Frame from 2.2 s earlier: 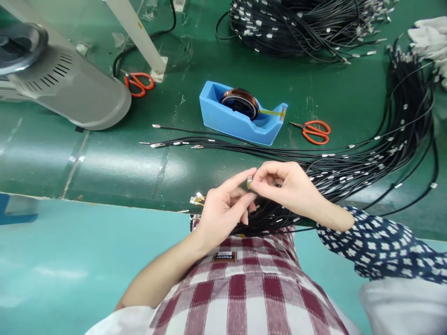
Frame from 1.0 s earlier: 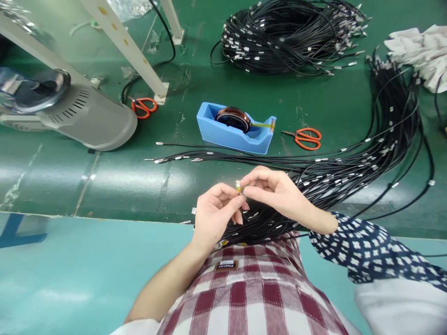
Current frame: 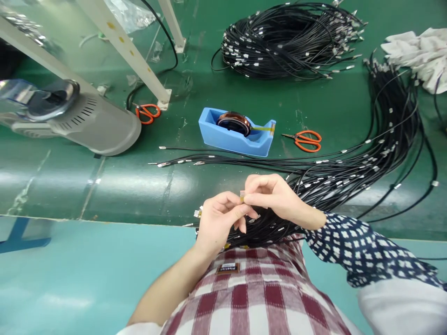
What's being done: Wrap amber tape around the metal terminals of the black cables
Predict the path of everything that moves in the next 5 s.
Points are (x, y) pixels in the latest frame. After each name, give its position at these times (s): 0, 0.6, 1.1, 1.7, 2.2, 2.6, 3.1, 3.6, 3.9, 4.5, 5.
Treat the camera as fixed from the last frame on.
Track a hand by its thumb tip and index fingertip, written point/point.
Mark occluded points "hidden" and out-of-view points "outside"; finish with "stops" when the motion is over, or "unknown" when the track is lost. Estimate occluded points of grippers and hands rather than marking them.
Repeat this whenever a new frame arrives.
black cable with metal terminal: (242, 196) (241, 194) (234, 197) (211, 213) hidden hidden hidden hidden hidden hidden hidden
black cable with metal terminal: hidden hidden hidden hidden (229, 189) (252, 199) (250, 198) (247, 199) (247, 198) (249, 196) (237, 187)
strip of amber tape: hidden hidden hidden hidden hidden hidden hidden hidden hidden (280, 131) (261, 190)
left hand: (250, 203)/(242, 210) (247, 201)/(250, 209) (237, 199)/(245, 204) (221, 204)/(218, 210) (241, 195)/(240, 198) (254, 201)/(261, 210) (249, 199)/(255, 209) (248, 200)/(254, 210) (248, 199)/(254, 209) (250, 199)/(255, 209) (248, 193)/(248, 195)
right hand: (244, 201)/(250, 201) (242, 194)/(243, 196) (233, 187)/(230, 189) (241, 163)/(242, 163) (256, 206)/(258, 209) (249, 190)/(253, 196) (267, 127)/(268, 130) (274, 128)/(277, 133) (274, 132)/(280, 136) (278, 136)/(277, 139) (265, 181)/(260, 190)

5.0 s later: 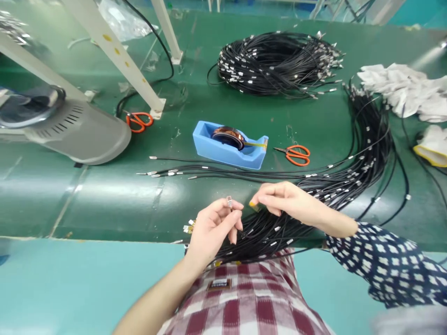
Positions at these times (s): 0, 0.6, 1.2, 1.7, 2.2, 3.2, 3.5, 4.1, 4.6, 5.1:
black cable with metal terminal: (230, 203) (220, 211) (223, 212) (231, 209) (238, 210) stops
strip of amber tape: (254, 206) (246, 210) (245, 214) (245, 213) (238, 213) (236, 212) stops
left hand: (241, 209)/(241, 211) (240, 214)/(236, 224) (238, 216)/(237, 222) (239, 217)/(234, 199) (242, 220)/(242, 196) (241, 219)/(241, 196) (235, 209)/(241, 196) (241, 214)/(231, 222) (241, 216)/(237, 221) (241, 218)/(240, 221)
right hand: (258, 197)/(252, 206) (251, 203)/(242, 204) (250, 206)/(247, 209) (246, 210)/(248, 213) (242, 211)/(244, 216) (236, 209)/(243, 215) (235, 210)/(242, 217) (246, 195)/(236, 197) (236, 207)/(238, 211) (236, 210)/(241, 214)

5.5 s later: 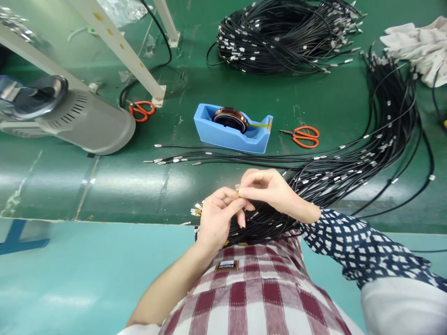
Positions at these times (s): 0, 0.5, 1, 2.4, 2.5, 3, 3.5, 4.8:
black cable with metal terminal: hidden hidden hidden (214, 186) (220, 193) (240, 203) (237, 218) (236, 218)
left hand: (247, 197)/(240, 202) (246, 197)/(244, 201) (242, 196)/(244, 201) (192, 170)/(204, 171) (205, 175)/(216, 179) (250, 206)/(259, 213) (232, 190)/(239, 199) (240, 209)/(246, 212)
right hand: (239, 192)/(244, 195) (240, 194)/(242, 194) (243, 177)/(247, 180) (259, 204)/(257, 205) (259, 211)/(259, 212) (230, 161)/(228, 171) (223, 187)/(236, 197) (220, 187)/(235, 194)

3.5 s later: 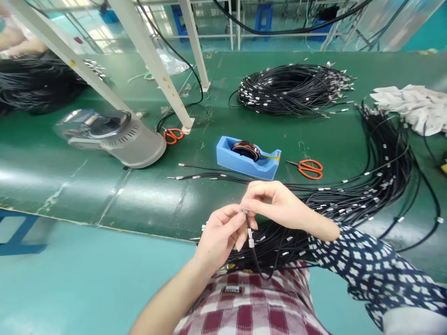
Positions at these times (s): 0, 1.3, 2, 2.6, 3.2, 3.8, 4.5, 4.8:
black cable with metal terminal: (250, 234) (248, 236) (244, 236) (250, 241) (251, 244) (247, 240) (245, 222) (255, 226)
orange-handled scissors: (307, 168) (307, 168) (307, 168) (307, 168) (307, 168) (307, 168) (315, 165) (305, 204)
left hand: (246, 210)/(251, 219) (251, 228)/(255, 232) (248, 220)/(249, 226) (253, 222)/(255, 228) (253, 224)/(256, 231) (251, 222)/(253, 225) (253, 218)/(257, 219) (262, 227)/(265, 228)
right hand: (242, 206)/(250, 216) (237, 206)/(248, 214) (259, 195)/(258, 201) (253, 212)/(246, 213) (256, 215)/(257, 218) (270, 196)/(266, 196) (312, 169)/(308, 170) (299, 212)/(295, 208)

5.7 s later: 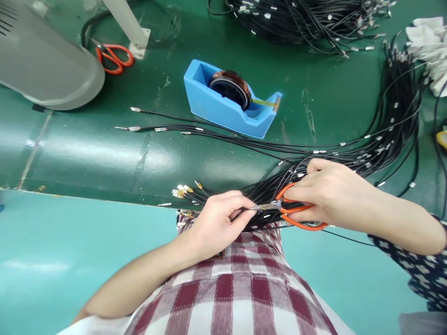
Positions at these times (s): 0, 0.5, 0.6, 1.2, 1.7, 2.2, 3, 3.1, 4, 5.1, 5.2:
orange-handled scissors: (294, 195) (289, 209) (290, 212) (288, 214) (288, 214) (288, 216) (288, 218) (286, 217) (289, 221) stops
left hand: (252, 208)/(257, 214) (251, 211)/(256, 216) (251, 211)/(256, 216) (252, 213)/(256, 218) (250, 211)/(255, 218) (249, 212)/(255, 218) (253, 217)/(257, 223) stops

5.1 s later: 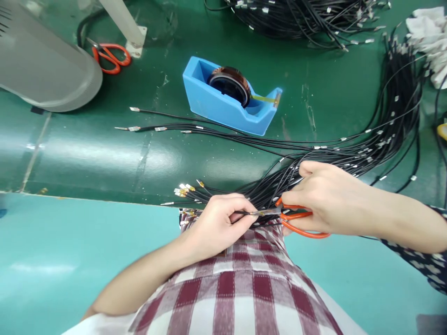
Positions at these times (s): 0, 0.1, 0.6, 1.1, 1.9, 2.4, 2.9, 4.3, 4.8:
black cable with metal terminal: (246, 213) (246, 213) (244, 207) (215, 188) (224, 213) (230, 216) (228, 215) (235, 208) (234, 208)
orange-handled scissors: (292, 216) (292, 216) (296, 203) (320, 116) (329, 118) stops
left hand: (252, 216)/(257, 223) (252, 215)/(258, 222) (255, 207)/(254, 213) (221, 173)/(230, 178) (229, 179)/(238, 198) (234, 200)/(235, 205) (230, 194)/(235, 206) (244, 191)/(241, 199) (243, 190)/(240, 198)
right hand: (289, 206)/(306, 212) (290, 206)/(306, 213) (284, 205)/(309, 207) (325, 114)/(325, 130) (226, 178)/(230, 191) (231, 186)/(236, 195) (229, 184)/(235, 191) (269, 100)/(271, 105) (284, 100)/(284, 106)

